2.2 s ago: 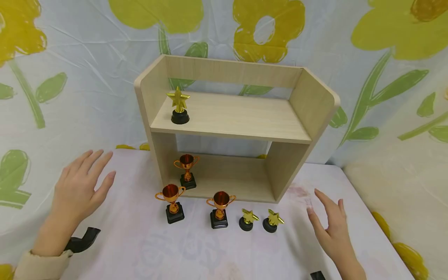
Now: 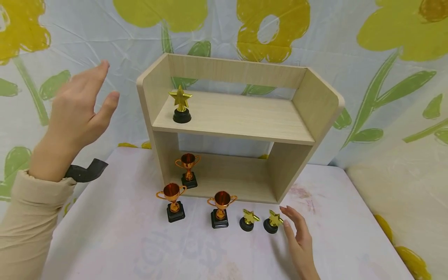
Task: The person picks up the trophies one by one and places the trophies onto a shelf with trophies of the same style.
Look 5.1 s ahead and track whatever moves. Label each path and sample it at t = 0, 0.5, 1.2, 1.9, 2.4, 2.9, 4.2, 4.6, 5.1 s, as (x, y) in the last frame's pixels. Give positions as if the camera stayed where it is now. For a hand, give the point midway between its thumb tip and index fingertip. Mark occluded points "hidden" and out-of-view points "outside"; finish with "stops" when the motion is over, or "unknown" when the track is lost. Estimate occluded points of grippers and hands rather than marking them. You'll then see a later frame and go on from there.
left hand: (120, 79) (143, 75) (155, 74) (151, 81) stops
right hand: (293, 215) (288, 218) (287, 218) (289, 213) stops

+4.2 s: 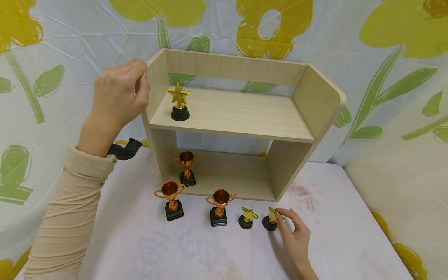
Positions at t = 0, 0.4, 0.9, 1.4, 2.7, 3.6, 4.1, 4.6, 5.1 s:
gold star trophy with black base: (271, 220) (271, 219) (271, 219) (272, 217) (281, 209) (287, 203) (287, 200) (287, 197) (286, 192)
right hand: (285, 213) (285, 212) (286, 211) (287, 208) (298, 202) (304, 194) (305, 190) (305, 187) (305, 183)

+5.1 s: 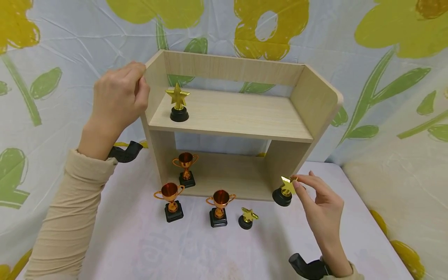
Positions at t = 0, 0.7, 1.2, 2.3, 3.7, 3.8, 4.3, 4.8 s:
gold star trophy with black base: (285, 191) (280, 184) (278, 178) (272, 164) (258, 142) (257, 140) (251, 129) (244, 116)
right hand: (303, 182) (297, 172) (295, 167) (288, 150) (275, 123) (274, 121) (267, 109) (259, 95)

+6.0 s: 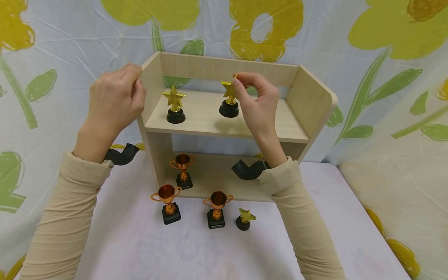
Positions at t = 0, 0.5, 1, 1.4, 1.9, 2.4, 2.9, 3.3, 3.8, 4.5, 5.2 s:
gold star trophy with black base: (230, 98) (224, 102) (221, 108) stops
right hand: (242, 79) (234, 86) (231, 91) (232, 92) (232, 93) (233, 91) (240, 90) (246, 93) (256, 106) (265, 132) (269, 160)

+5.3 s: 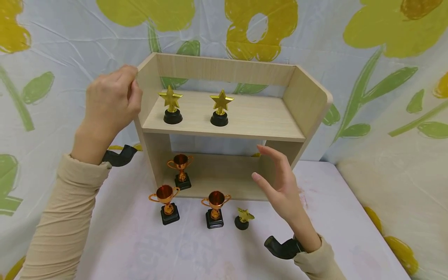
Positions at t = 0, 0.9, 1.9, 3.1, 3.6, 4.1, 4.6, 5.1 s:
right hand: (265, 162) (264, 186) (257, 205) (253, 215) stops

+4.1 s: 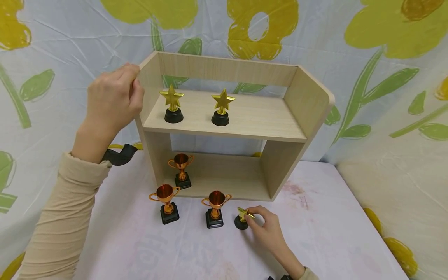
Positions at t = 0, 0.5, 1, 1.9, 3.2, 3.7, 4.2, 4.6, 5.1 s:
gold star trophy with black base: (242, 219) (242, 219) (243, 219) (245, 217) (251, 214) (256, 211) (258, 207) (258, 204) (257, 202)
right hand: (253, 216) (253, 215) (255, 215) (257, 213) (262, 208) (268, 206) (270, 201) (270, 199) (269, 197)

